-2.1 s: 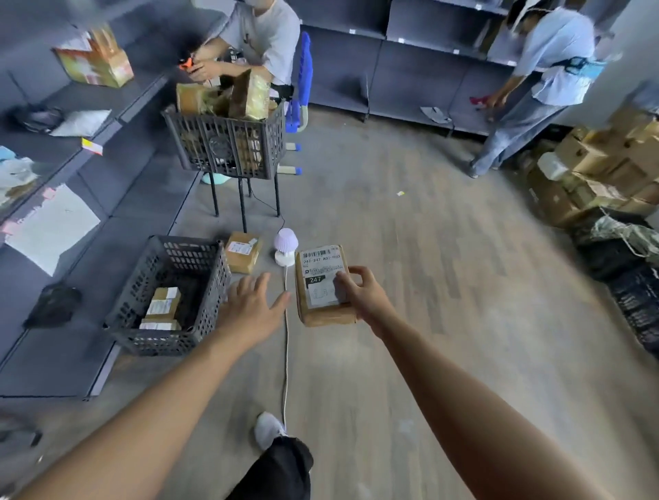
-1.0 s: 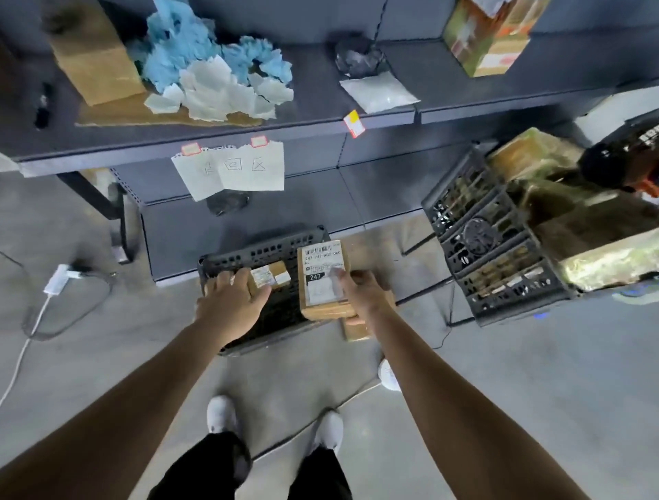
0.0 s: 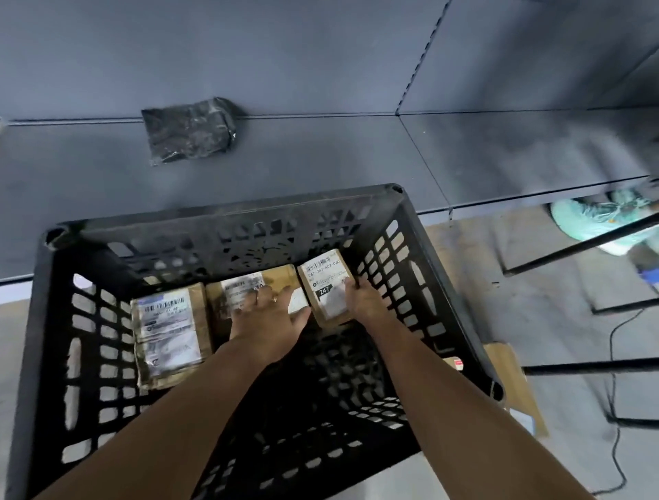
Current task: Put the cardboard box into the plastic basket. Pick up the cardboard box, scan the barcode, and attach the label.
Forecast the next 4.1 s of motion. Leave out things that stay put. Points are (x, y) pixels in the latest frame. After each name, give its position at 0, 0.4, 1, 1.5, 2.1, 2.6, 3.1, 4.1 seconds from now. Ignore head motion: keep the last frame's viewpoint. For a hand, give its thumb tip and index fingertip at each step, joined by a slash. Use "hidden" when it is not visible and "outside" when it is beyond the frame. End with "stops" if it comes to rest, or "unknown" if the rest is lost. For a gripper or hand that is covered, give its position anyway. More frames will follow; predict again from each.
right hand: (356, 280)/(361, 283) (337, 295)/(352, 283) unknown

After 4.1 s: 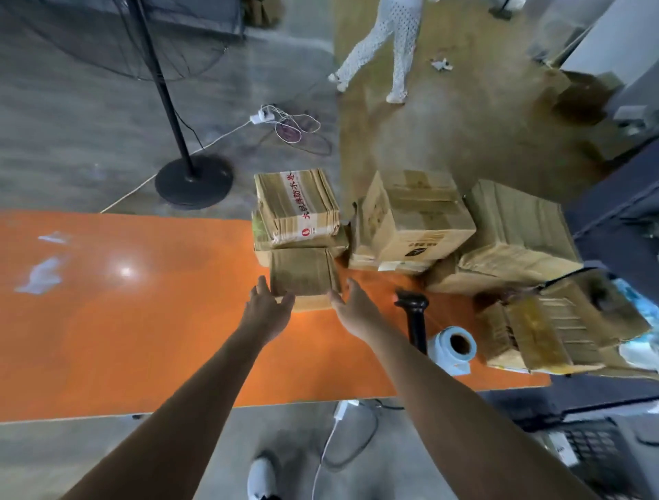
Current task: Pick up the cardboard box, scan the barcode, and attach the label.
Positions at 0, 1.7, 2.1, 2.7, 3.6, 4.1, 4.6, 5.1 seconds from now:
cardboard box with red-marked shipping label: (304, 276) (333, 297) (340, 305) (345, 315) (354, 323) (354, 329) stops
black barcode scanner: (414, 318) (414, 318) (414, 318) (414, 318) (413, 325) (413, 316) (389, 330) (389, 333)
right hand: (328, 288)/(347, 274) (353, 307)/(364, 282) (366, 317)/(378, 295) (361, 325)/(362, 296) (408, 334)/(425, 316) (399, 314)/(408, 320) (375, 310)/(380, 338) (375, 309)/(380, 340)

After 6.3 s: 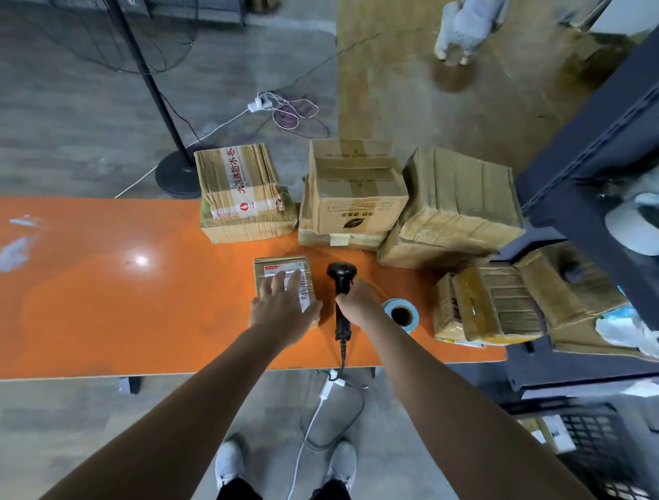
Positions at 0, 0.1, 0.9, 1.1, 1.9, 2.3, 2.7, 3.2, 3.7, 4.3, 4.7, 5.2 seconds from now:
black barcode scanner: (342, 297) (341, 311) stops
blue label roll: (399, 315) (399, 315) (377, 298) (358, 284) (307, 279) (306, 274) (308, 271) (305, 270) (323, 276) (363, 288) (382, 293) (387, 313)
small white sticker label: hidden hidden hidden hidden hidden hidden hidden hidden (332, 264) (361, 259) (380, 270) (364, 291)
left hand: (319, 298)/(296, 266) (325, 298)/(302, 266) (335, 297)/(324, 278) (343, 281)/(330, 260) (301, 288)/(296, 247) (297, 281)/(295, 237) (298, 274)/(295, 231) (293, 261)/(295, 225) (310, 273)/(308, 273) (339, 259)/(342, 258) (360, 268)/(363, 266) (346, 292)/(355, 296)
right hand: (342, 296)/(346, 292) (353, 290)/(358, 280) (383, 295)/(395, 271) (369, 294)/(383, 256) (329, 271)/(325, 250) (327, 263)/(329, 254) (330, 257)/(331, 250) (334, 251)/(334, 256) (360, 257)/(349, 256) (370, 284)/(381, 265) (392, 292)/(397, 268) (394, 317)/(388, 290)

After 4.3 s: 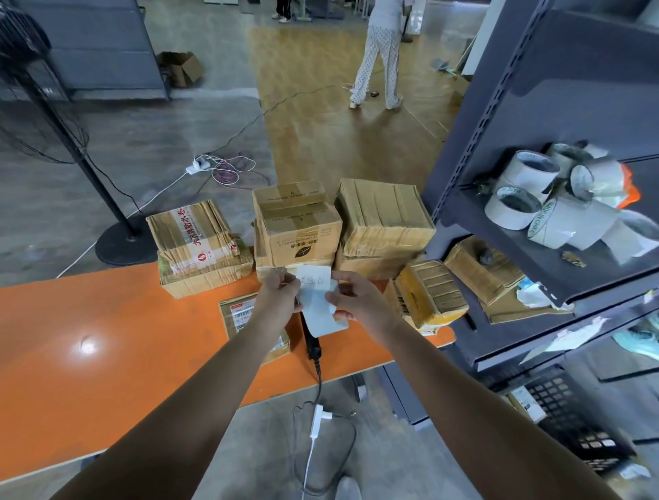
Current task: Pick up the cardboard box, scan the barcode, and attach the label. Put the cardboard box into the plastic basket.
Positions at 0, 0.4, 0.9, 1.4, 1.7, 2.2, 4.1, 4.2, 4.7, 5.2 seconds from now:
cardboard box with red-marked shipping label: (250, 326) (250, 326) (250, 326) (250, 326) (250, 326) (250, 326) (341, 360) (363, 395) outside outside
blue label roll: (319, 300) (336, 303) (347, 324) stops
small white sticker label: (313, 277) (333, 284) (324, 306) (301, 309) (271, 317) (254, 340) (342, 366) (362, 399) outside outside
left hand: (295, 281)/(297, 280) (315, 286)/(317, 285) (308, 312)/(317, 312) (284, 320)/(286, 316) (258, 328)/(258, 325) (239, 346)/(232, 344) (318, 340)/(306, 343) (342, 369)/(330, 374) outside outside
right hand: (324, 295)/(329, 277) (346, 300)/(346, 280) (355, 325)/(345, 303) (329, 301)/(325, 307) (285, 309)/(286, 312) (268, 329)/(270, 337) (355, 336)/(379, 330) (386, 374)/(404, 374) outside outside

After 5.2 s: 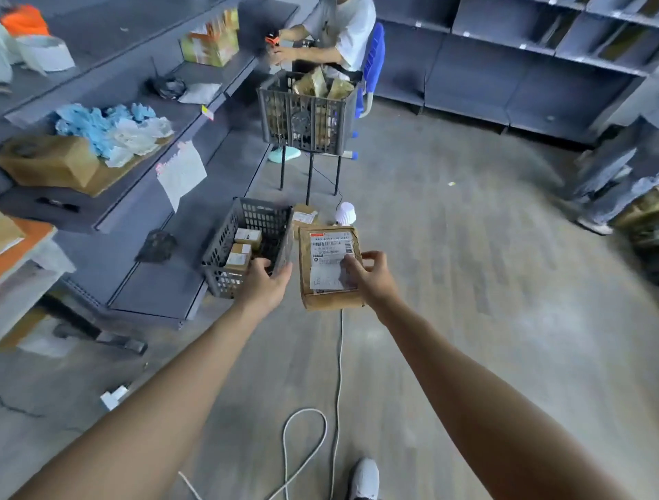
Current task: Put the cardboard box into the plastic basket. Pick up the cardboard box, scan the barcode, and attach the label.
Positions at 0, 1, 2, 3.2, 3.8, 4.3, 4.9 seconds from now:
cardboard box with red-marked shipping label: (331, 267) (289, 165) (260, 237) (265, 270) stops
small white sticker label: (329, 273) (291, 170) (265, 235) (268, 268) hidden hidden hidden
left hand: (290, 261)/(269, 261) (257, 163)/(244, 174) (246, 238)/(237, 248) (252, 258)/(245, 266) (257, 179)/(241, 193) (228, 157)/(204, 179) (34, 214)/outside
right hand: (343, 255)/(358, 258) (291, 152)/(301, 155) (257, 233)/(250, 229) (261, 264)/(256, 265) (258, 177)/(249, 174) (227, 151)/(200, 144) (56, 206)/(20, 183)

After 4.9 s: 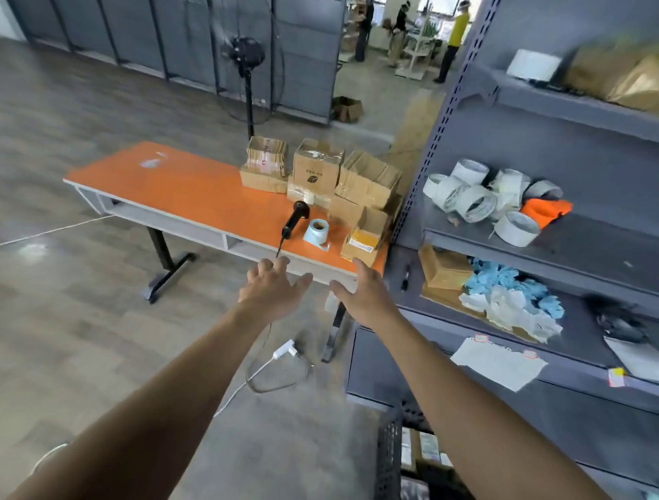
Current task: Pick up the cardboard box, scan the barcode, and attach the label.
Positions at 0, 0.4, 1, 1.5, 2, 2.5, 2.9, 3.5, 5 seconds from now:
black barcode scanner: (295, 219) (295, 219) (295, 219) (295, 219) (295, 219) (295, 219) (295, 219) (295, 219) (272, 174)
small cardboard box with yellow tape: (369, 229) (369, 229) (373, 219) (342, 196) (304, 187) (298, 175) (288, 181) (260, 196) (256, 193)
left hand: (309, 273)/(285, 257) (320, 223)/(302, 211) (347, 200)/(335, 197) (315, 192)/(324, 182) (288, 169)/(293, 172) (281, 164)/(279, 168) (273, 175)/(273, 177) (250, 202)/(250, 201) (253, 186)/(252, 176)
right hand: (332, 280)/(354, 257) (332, 225)/(352, 215) (351, 223)/(375, 219) (355, 187)/(355, 195) (323, 169)/(320, 181) (311, 168)/(318, 168) (300, 177)/(305, 180) (271, 195)/(280, 197) (269, 171)/(269, 178)

